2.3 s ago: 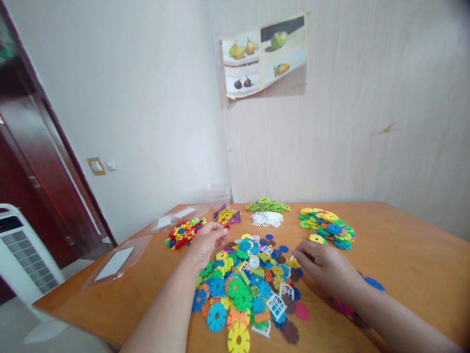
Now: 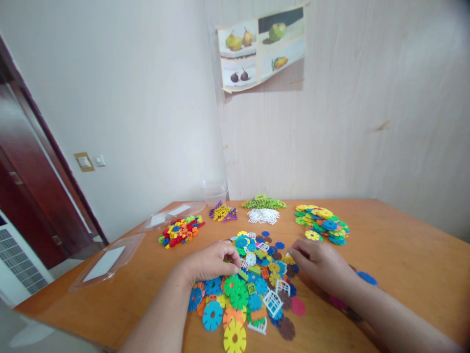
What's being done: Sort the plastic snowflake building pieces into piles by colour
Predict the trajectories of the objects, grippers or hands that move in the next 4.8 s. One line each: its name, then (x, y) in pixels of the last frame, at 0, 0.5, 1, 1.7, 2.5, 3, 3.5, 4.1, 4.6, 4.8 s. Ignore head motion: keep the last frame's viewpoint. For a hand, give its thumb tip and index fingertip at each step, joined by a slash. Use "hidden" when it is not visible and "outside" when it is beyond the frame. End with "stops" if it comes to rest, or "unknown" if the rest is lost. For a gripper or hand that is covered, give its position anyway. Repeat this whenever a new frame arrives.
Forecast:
lime green bar piece: (242, 275) (243, 275) (231, 242) hidden hidden hidden hidden hidden hidden hidden
left hand: (238, 273)/(240, 271) (239, 275)/(241, 271) (233, 243)/(228, 243) (186, 229)/(185, 228) (224, 249)/(224, 248) (227, 271)/(232, 269) (216, 234)/(213, 232) (185, 230)/(182, 226) (207, 229)/(207, 227) (225, 259)/(227, 255)

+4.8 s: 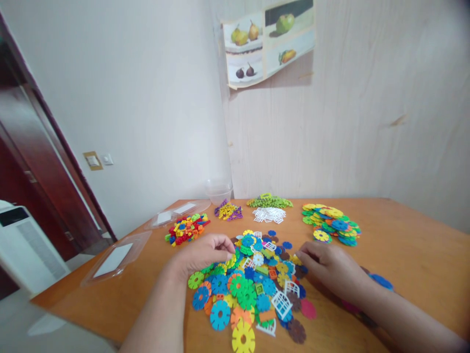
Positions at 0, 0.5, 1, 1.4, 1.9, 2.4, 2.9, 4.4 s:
left hand: (232, 258)/(234, 254) (228, 273)/(230, 270) (229, 259)/(229, 260) (198, 224)/(196, 225) (190, 228)/(185, 226) (179, 227)/(177, 227) (186, 224)/(187, 226) (180, 234)/(184, 241)

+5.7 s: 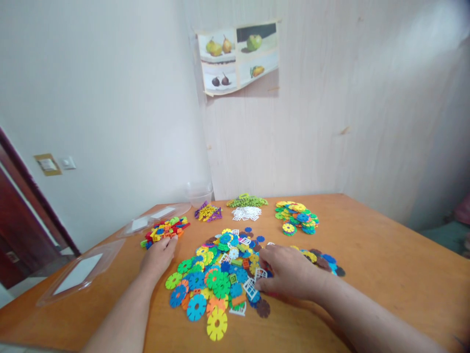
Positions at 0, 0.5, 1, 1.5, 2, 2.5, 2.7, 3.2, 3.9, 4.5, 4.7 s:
white lattice window piece: (250, 288) (254, 275) (251, 264) (243, 263) (234, 254) (230, 248) (229, 238) (246, 215) hidden hidden hidden
small yellow-green piece: hidden hidden hidden hidden hidden hidden hidden hidden hidden (233, 236) (216, 233)
left hand: (177, 237)/(172, 253) (177, 237)/(171, 253) (195, 231)/(192, 243) (199, 229)/(195, 242) (199, 229)/(196, 242) (199, 230)/(196, 242) (199, 230)/(196, 242) (199, 230)/(196, 242) (202, 230)/(200, 242) (208, 231)/(209, 233) (209, 232)/(213, 231)
right hand: (262, 284)/(267, 271) (264, 273)/(265, 268) (260, 262)/(264, 265) (248, 256)/(255, 260) (245, 252)/(244, 251) (234, 245)/(237, 245) (235, 237)/(238, 238) (249, 212)/(250, 213) (244, 255)/(247, 248) (234, 239)/(235, 237) (223, 237)/(225, 237)

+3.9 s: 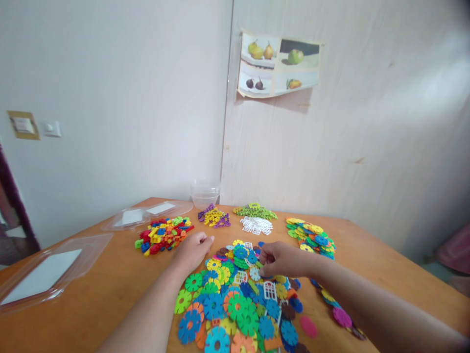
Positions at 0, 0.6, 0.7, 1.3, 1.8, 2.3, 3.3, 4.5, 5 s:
small yellow-green piece: hidden (252, 250) (235, 244) (189, 224) hidden hidden hidden hidden hidden
left hand: (213, 237)/(207, 250) (222, 240)/(221, 241) (228, 241)/(228, 240) (190, 227)/(188, 224) (172, 230)/(169, 223) (172, 230)/(168, 226) (210, 234)/(209, 239) (228, 256)/(235, 251) (224, 260)/(229, 258)
right hand: (265, 275)/(268, 267) (254, 253)/(254, 251) (243, 250)/(245, 250) (241, 243)/(243, 249) (251, 238)/(253, 247) (253, 236)/(256, 245) (258, 261)/(253, 256) (248, 251)/(259, 261) (248, 253)/(256, 261)

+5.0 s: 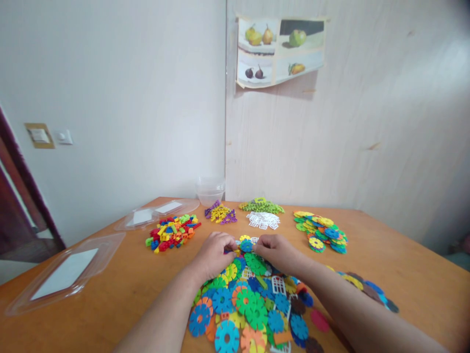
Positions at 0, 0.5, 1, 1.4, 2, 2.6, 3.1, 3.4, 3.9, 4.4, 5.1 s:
small yellow piece: hidden (227, 235) (185, 230) hidden hidden hidden hidden hidden hidden hidden hidden
blue snowflake disc: (247, 246) (246, 246) (246, 246) (246, 246) (246, 246) (246, 246) (244, 246) (245, 249) (246, 245) (256, 242) (320, 235)
left hand: (231, 255)/(236, 253) (227, 237)/(228, 232) (183, 225)/(182, 225) (178, 229)/(177, 226) (195, 224)/(195, 224) (233, 251)/(240, 243) (238, 252)/(244, 248) (239, 253)/(244, 247) (239, 254)/(245, 249) (241, 253)/(245, 250) (241, 250)/(243, 249)
right hand: (255, 248)/(263, 256) (255, 246)/(262, 256) (254, 246)/(262, 256) (254, 246)/(263, 256) (256, 245)/(264, 255) (255, 248)/(251, 239) (250, 256)/(244, 258) (251, 257)/(243, 249) (247, 259)/(245, 252) (260, 234)/(261, 244) (322, 227)/(322, 235)

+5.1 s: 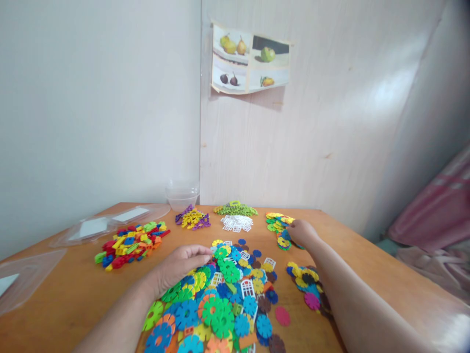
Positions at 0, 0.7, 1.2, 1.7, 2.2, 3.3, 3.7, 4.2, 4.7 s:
green snowflake disc: (221, 254) (221, 254) (223, 255) (284, 230) hidden hidden hidden hidden hidden
green snowflake disc: (227, 266) (227, 266) (227, 266) (227, 266) (227, 266) (260, 231) (287, 234) (284, 238) (284, 238)
right hand: (289, 228)/(289, 234) (237, 261)/(237, 253) (230, 259)/(233, 258) (286, 227)/(290, 231) (276, 229)/(276, 231) (261, 227)/(264, 228) (289, 228)/(290, 226) unknown

